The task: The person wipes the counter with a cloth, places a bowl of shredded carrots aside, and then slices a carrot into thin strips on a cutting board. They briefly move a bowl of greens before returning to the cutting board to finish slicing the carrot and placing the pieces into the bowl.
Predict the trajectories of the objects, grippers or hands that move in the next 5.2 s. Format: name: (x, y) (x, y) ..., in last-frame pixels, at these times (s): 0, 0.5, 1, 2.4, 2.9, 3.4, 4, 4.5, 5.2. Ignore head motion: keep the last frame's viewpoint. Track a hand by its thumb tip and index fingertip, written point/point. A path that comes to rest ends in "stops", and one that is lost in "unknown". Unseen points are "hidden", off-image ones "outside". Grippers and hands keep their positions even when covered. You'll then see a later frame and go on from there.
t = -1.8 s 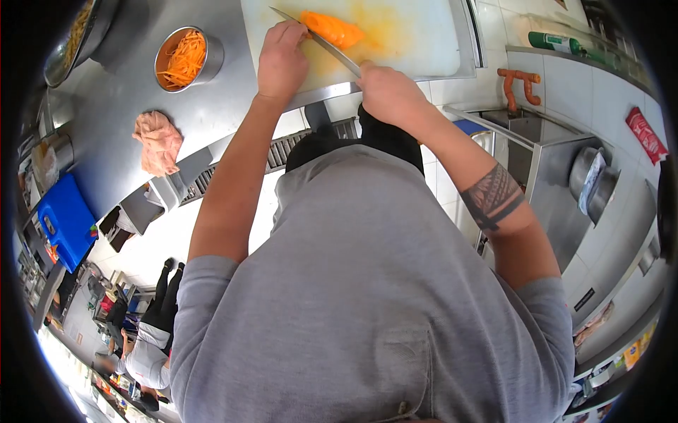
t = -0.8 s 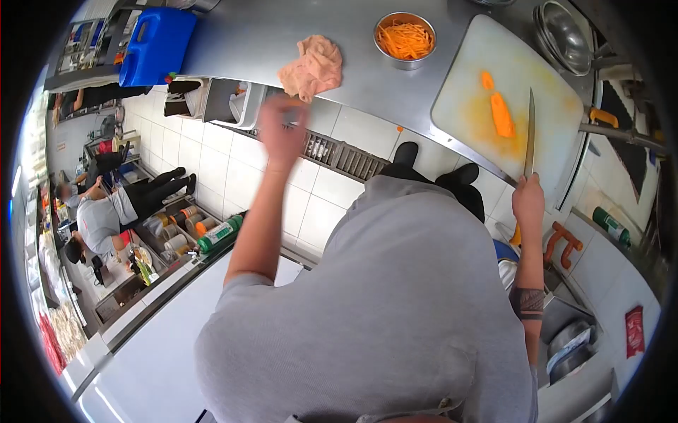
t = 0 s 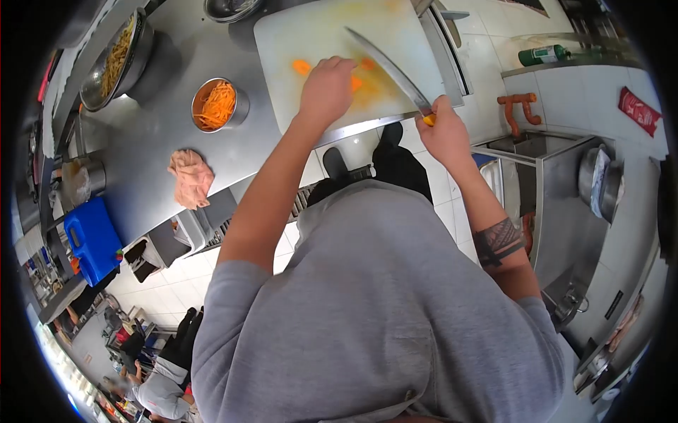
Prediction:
chef's knife with yellow handle: (409, 89) (399, 39) (401, 41) (394, 51) (384, 94) (381, 97) (376, 99) (367, 100) (369, 106)
sliced carrot: (353, 82) (346, 84) (335, 80) (349, 83) stops
left hand: (347, 71)/(353, 61) (339, 58)/(339, 55) (302, 70)/(303, 57) (356, 91)/(351, 67) (344, 83)/(340, 64) (337, 82)/(341, 78) stops
right hand: (420, 116)/(435, 108) (409, 70)/(415, 56) (392, 81)/(393, 73) (404, 78)/(403, 57) (403, 115)/(408, 110) (404, 121)/(405, 116) (396, 124)/(397, 118) (387, 120)/(388, 115) (382, 127)/(384, 123)

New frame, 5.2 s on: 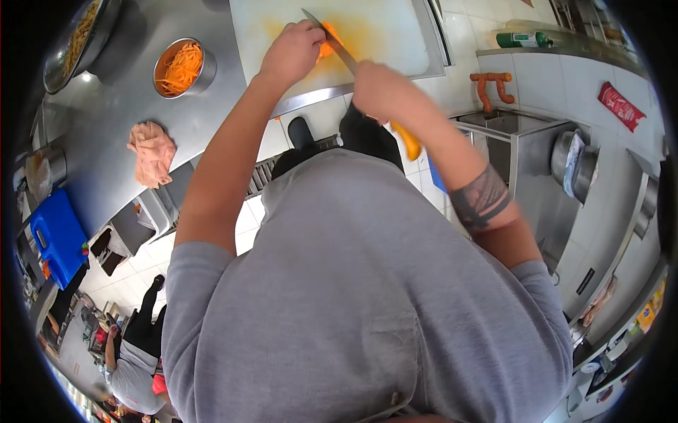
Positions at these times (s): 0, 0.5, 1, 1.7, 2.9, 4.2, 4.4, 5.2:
chef's knife with yellow handle: (353, 66) (344, 66) (345, 71) (338, 68) (330, 69) (327, 71) (331, 57) (331, 64)
left hand: (316, 40)/(321, 35) (315, 41)/(320, 35) (305, 48)/(308, 40) (303, 47)/(307, 41) (306, 45)/(307, 43) (296, 52)/(299, 43) (298, 53)/(302, 45) (307, 58)/(308, 52)
right hand: (364, 89)/(365, 86) (358, 86)/(360, 81) (361, 97)/(363, 88) (351, 91)/(355, 82) (346, 90)/(347, 82) (346, 90)/(344, 81) (354, 83)/(350, 74) (349, 95)/(348, 86)

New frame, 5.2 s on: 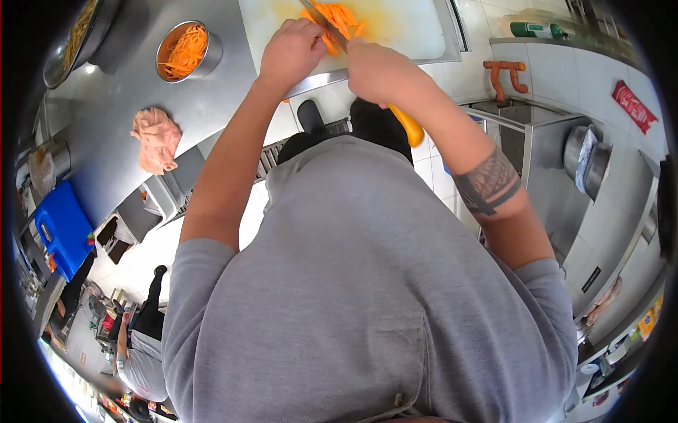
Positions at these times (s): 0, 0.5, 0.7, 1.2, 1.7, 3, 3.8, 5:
chef's knife with yellow handle: (344, 44) (342, 52) (338, 60) (339, 52) (327, 56) (336, 55) (418, 67) (236, 70)
left hand: (318, 39)/(319, 32) (319, 38)/(317, 34) (319, 40)/(316, 35) (295, 33)/(297, 23) (298, 37)/(298, 36) (297, 31)/(294, 19) (340, 17)/outside (182, 29)/(180, 29)
right hand: (363, 77)/(362, 67) (356, 78)/(356, 67) (355, 85)/(357, 75) (358, 83)/(356, 73) (342, 80)/(344, 69) (353, 76)/(355, 68) (429, 91)/(433, 87) (242, 74)/(257, 82)

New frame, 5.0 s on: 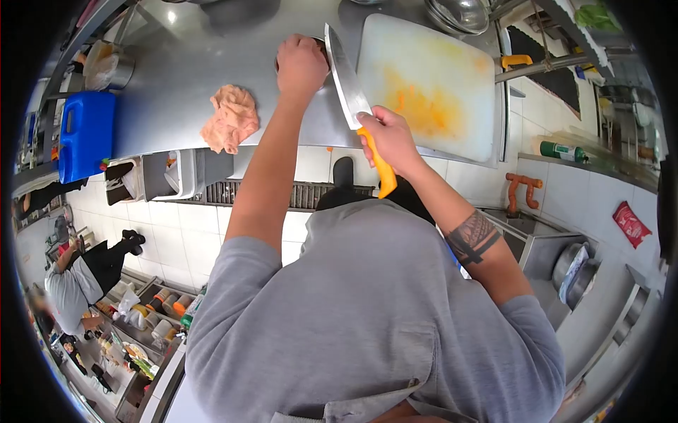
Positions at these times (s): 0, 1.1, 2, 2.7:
chef's knife with yellow handle: (355, 107) (436, 145) (410, 147) (368, 109)
left hand: (318, 44)/(315, 42) (306, 104)/(304, 99) (393, 104)/(389, 86) (297, 43)/(293, 37)
right hand: (359, 113)/(365, 125) (439, 155)/(438, 166) (416, 160)/(413, 167) (380, 118)/(386, 129)

